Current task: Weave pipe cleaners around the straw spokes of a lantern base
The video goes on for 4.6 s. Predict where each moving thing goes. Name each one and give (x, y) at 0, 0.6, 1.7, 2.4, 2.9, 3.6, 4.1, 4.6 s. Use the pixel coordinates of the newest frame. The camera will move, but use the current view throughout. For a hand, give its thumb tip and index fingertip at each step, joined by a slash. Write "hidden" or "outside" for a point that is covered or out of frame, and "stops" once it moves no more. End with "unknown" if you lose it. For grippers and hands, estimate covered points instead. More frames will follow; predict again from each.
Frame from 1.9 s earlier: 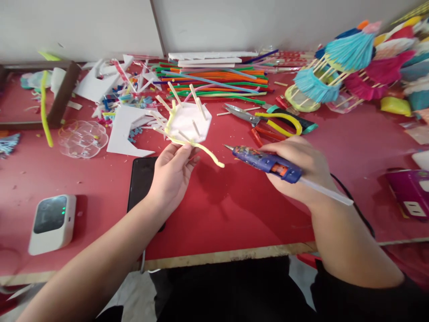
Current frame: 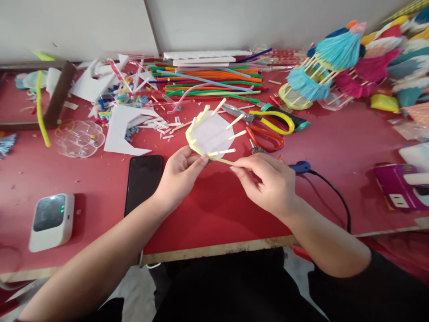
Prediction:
white lantern base with straw spokes and yellow trim: (210, 134) (218, 138) (227, 142) (228, 139) (226, 138) (226, 137) (227, 140) (218, 134)
left hand: (212, 156)/(211, 149) (218, 158)/(217, 154) (223, 157)/(220, 160) (227, 163)/(225, 156) (225, 163)/(224, 156) (228, 164)/(225, 161) (226, 163)/(222, 162) (219, 160)/(215, 157)
right hand: (237, 168)/(231, 172) (231, 171)/(232, 177) (232, 164)/(234, 171) (231, 165)/(233, 171) (228, 164)/(232, 171) (228, 162)/(231, 172) (236, 165)/(232, 168) (240, 163)/(245, 171)

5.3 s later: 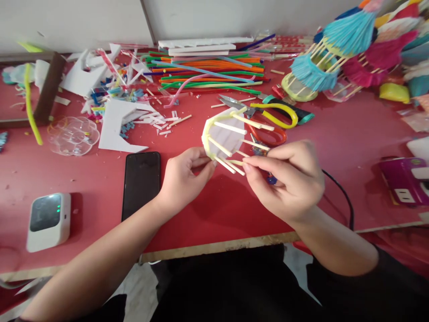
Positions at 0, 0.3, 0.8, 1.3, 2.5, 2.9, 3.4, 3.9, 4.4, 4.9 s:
white lantern base with straw spokes and yellow trim: (224, 135) (216, 130) (214, 129) (217, 132) (223, 137) (220, 138) (220, 142) (223, 141) (223, 131) (238, 135)
left hand: (218, 165)/(217, 159) (214, 159)/(212, 154) (216, 156)/(212, 154) (216, 159)/(214, 155) (213, 165)/(215, 160) (223, 164)/(218, 160) (222, 164)/(220, 161) (219, 161)/(216, 160) (223, 162)/(216, 157) (224, 170)/(218, 164)
right hand: (249, 165)/(241, 162) (248, 164)/(245, 151) (242, 160)/(243, 155) (239, 163)/(240, 169) (238, 170)/(229, 173) (233, 170)/(228, 170) (227, 175)/(215, 174) (229, 177)/(219, 181) (231, 172)/(224, 169) (228, 168)/(231, 181)

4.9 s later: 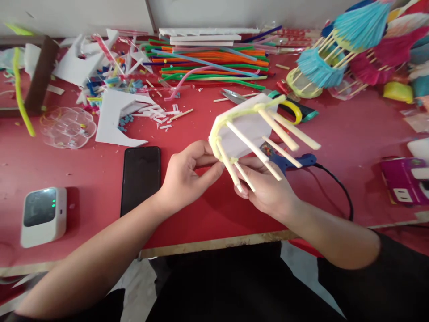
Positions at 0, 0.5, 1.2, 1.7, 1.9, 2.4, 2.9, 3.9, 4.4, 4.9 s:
white lantern base with straw spokes and yellow trim: (243, 130) (240, 132) (231, 136) (230, 134) (231, 132) (233, 133) (232, 135) (235, 139) (232, 129) (231, 128)
left hand: (226, 166)/(221, 160) (227, 170)/(222, 165) (231, 159)/(224, 159) (233, 161)/(225, 158) (234, 162)/(227, 156) (235, 164)/(226, 156) (237, 166)/(227, 160) (233, 159)/(225, 156) (229, 155)/(222, 154) (227, 156)/(224, 144)
right hand: (231, 164)/(233, 177) (236, 163)/(246, 178) (236, 166)/(231, 170) (236, 165)/(224, 166) (238, 166)/(225, 169) (239, 167)/(223, 169) (234, 169)/(224, 169) (237, 165)/(235, 169) (242, 159)/(243, 158) (241, 156)/(249, 148)

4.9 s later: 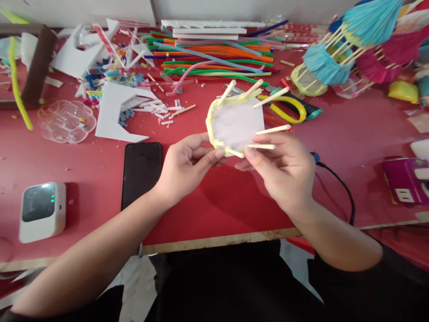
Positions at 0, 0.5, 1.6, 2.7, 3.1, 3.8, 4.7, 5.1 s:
white lantern base with straw spokes and yellow trim: (235, 123) (252, 113) (249, 117) (238, 125) (233, 126) (235, 125) (231, 122) (228, 121)
left hand: (230, 152)/(227, 140) (226, 154)/(224, 137) (203, 136)/(198, 124) (227, 154)/(225, 144) (225, 152)/(224, 144) (225, 153)/(227, 142) (225, 151)/(220, 146) (222, 148)/(214, 146)
right hand: (244, 153)/(253, 145) (261, 145)/(266, 140) (256, 153)/(262, 146) (243, 157)/(245, 151) (244, 157)/(239, 150) (246, 154)/(244, 151) (240, 163)/(233, 163) (238, 164)/(230, 166)

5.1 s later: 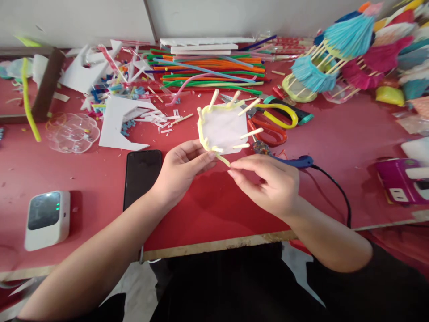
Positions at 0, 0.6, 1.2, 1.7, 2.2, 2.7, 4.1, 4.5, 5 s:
white lantern base with straw spokes and yellow trim: (223, 129) (202, 126) (209, 131) (207, 130) (205, 122) (209, 124) (225, 130) (223, 132) (220, 130)
blue hot glue gun: (287, 162) (294, 175) (323, 168) stops
long pale yellow pipe cleaner: hidden hidden hidden hidden hidden (269, 147) (252, 172) (264, 173) (253, 179)
left hand: (219, 154)/(211, 152) (203, 145)/(196, 144) (209, 153)/(200, 145) (208, 151)/(198, 143) (206, 148)/(193, 139) (210, 152)/(195, 132) (227, 162)/(219, 152) stops
right hand: (235, 169)/(227, 171) (321, 176)/(301, 167) (249, 95)/(235, 96) (209, 87)/(203, 88) (237, 51)/(223, 37) (259, 130)/(254, 136) (233, 164)/(220, 166) (237, 157)/(234, 158) (232, 148)/(236, 150)

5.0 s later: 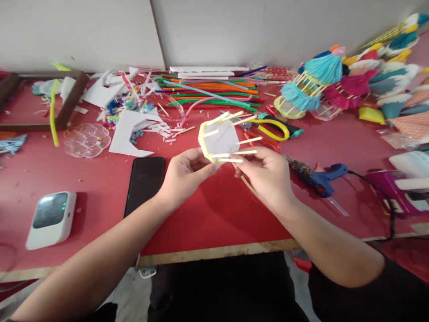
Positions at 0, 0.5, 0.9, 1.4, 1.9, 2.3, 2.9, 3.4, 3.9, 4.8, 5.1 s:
white lantern base with straw spokes and yellow trim: (219, 140) (223, 139) (222, 139) (222, 138) (222, 137) (222, 134) (223, 137) (222, 137) (219, 141) (225, 145) (226, 145)
long pale yellow pipe cleaner: (249, 185) (250, 185) (249, 186) (247, 185) (245, 184) (249, 187) (255, 193) (256, 191) (250, 187) hidden hidden
left hand: (225, 167)/(219, 158) (221, 161)/(219, 161) (223, 165)/(217, 154) (220, 165)/(213, 156) (222, 169)/(215, 156) (222, 167)/(213, 156) (214, 164)/(212, 155) (209, 163)/(210, 159) (223, 164)/(219, 151) (227, 169)/(222, 163) (227, 168)/(224, 163)
right hand: (229, 156)/(234, 158) (232, 159)/(230, 158) (232, 160)/(230, 159) (233, 163)/(227, 158) (233, 165)/(231, 156) (236, 158)/(237, 153) (238, 157)/(238, 154) (239, 158)/(237, 155) (234, 160)/(236, 154) (231, 170)/(218, 170) (233, 170)/(219, 170)

